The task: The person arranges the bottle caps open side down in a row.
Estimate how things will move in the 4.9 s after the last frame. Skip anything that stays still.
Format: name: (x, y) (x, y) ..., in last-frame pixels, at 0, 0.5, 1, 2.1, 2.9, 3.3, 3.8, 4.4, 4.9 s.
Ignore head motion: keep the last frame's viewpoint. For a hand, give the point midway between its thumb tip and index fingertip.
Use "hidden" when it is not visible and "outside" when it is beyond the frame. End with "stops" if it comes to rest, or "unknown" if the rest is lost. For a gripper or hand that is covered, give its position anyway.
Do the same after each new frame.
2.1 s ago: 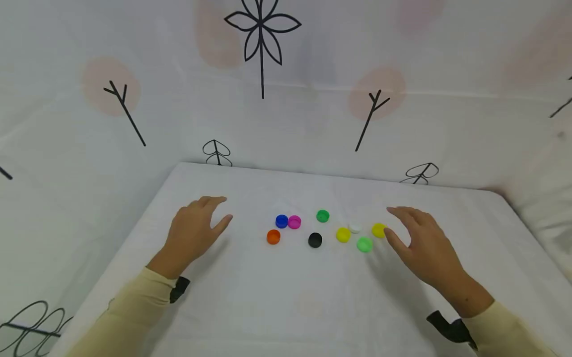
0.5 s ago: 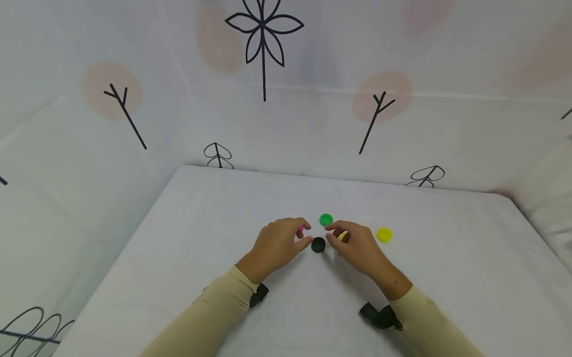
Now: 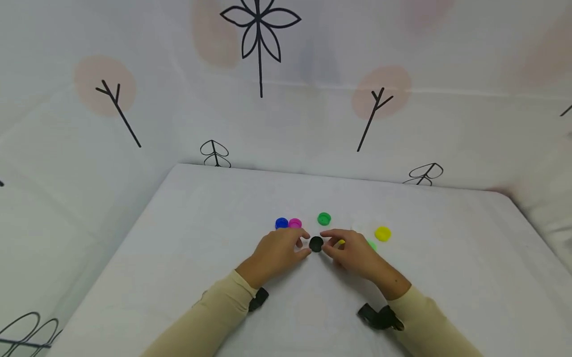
right hand: (329, 243) (325, 251) (323, 254) (323, 253) (325, 245) (324, 244) (324, 244) (324, 240) (325, 238)

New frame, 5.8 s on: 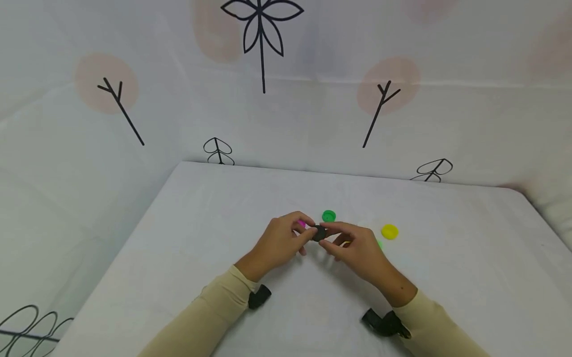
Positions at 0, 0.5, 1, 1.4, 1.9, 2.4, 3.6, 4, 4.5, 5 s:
black bottle cap: (320, 233) (319, 232) (317, 235) (300, 254) (270, 266) (261, 269) stops
left hand: (325, 231) (326, 236) (323, 241) (307, 260) (277, 272) (268, 273) (279, 236) stops
right hand: (329, 238) (330, 237) (326, 242) (310, 259) (282, 272) (274, 274) (292, 241) (289, 243) stops

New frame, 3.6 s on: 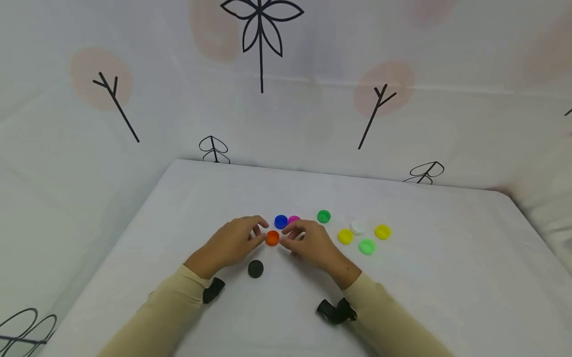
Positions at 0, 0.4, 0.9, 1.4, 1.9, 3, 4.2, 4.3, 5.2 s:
orange bottle cap: (273, 238) (273, 238) (272, 240) (272, 240) (274, 243) (276, 242) (276, 230) (276, 229) (275, 224)
left hand: (275, 236) (274, 235) (276, 239) (276, 239) (279, 242) (281, 241) (283, 237) (284, 236) (282, 224)
right hand: (288, 240) (284, 242) (283, 243) (284, 244) (284, 244) (284, 245) (284, 230) (285, 228) (287, 224)

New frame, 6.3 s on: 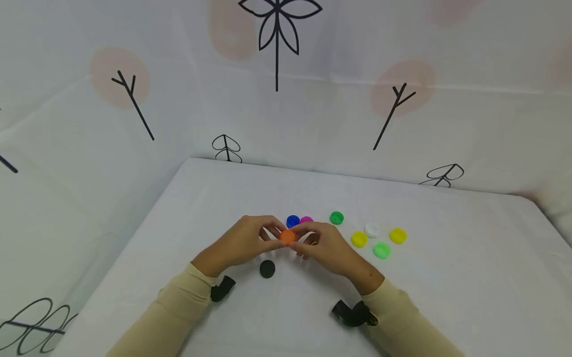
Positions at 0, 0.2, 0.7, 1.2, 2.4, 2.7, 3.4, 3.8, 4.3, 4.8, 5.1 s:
orange bottle cap: (288, 237) (287, 244) (286, 259) (285, 268) stops
left hand: (293, 242) (293, 249) (291, 263) (289, 272) (289, 274) (289, 272) (291, 235) (293, 226) (295, 231) (296, 230) (295, 225)
right hand: (296, 242) (296, 250) (297, 264) (295, 273) (296, 274) (297, 273) (301, 227) (300, 223) stops

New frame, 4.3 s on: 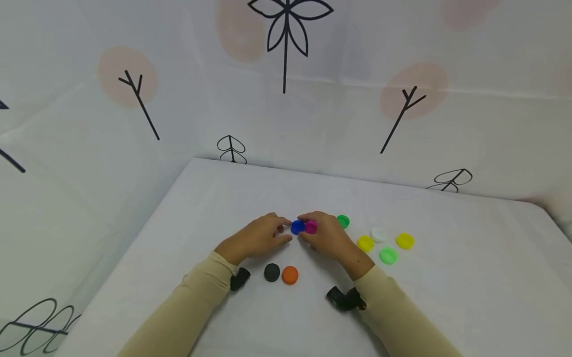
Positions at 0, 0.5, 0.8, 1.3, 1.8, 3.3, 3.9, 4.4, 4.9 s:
blue bottle cap: (298, 227) (297, 228) (297, 225) (294, 220) (293, 217) (299, 213) (312, 243) (312, 262) (311, 271)
left hand: (300, 234) (301, 233) (301, 228) (298, 225) (299, 223) (304, 216) (319, 247) (319, 267) (315, 274)
right hand: (307, 228) (307, 228) (306, 226) (303, 221) (305, 216) (304, 217) (319, 247) (321, 267) (320, 275)

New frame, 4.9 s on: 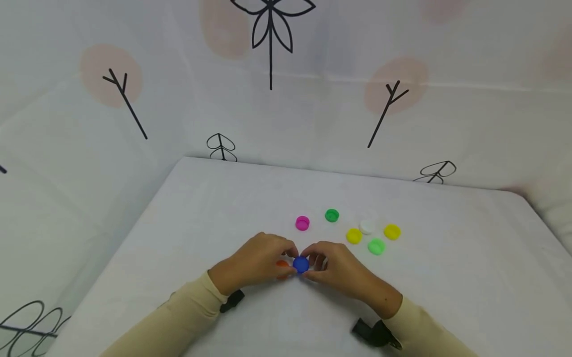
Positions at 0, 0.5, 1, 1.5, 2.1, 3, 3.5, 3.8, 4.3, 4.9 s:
pink bottle cap: (302, 223) (302, 223) (302, 223) (302, 223) (302, 223) (302, 223) (303, 222) (303, 222) (307, 210) (309, 206)
left hand: (304, 268) (303, 271) (302, 273) (302, 274) (299, 261) (307, 224) (305, 224) (305, 225) (311, 216) (312, 212)
right hand: (309, 268) (309, 271) (308, 274) (307, 275) (310, 263) (315, 225) (314, 226) (313, 226) (314, 217) (318, 212)

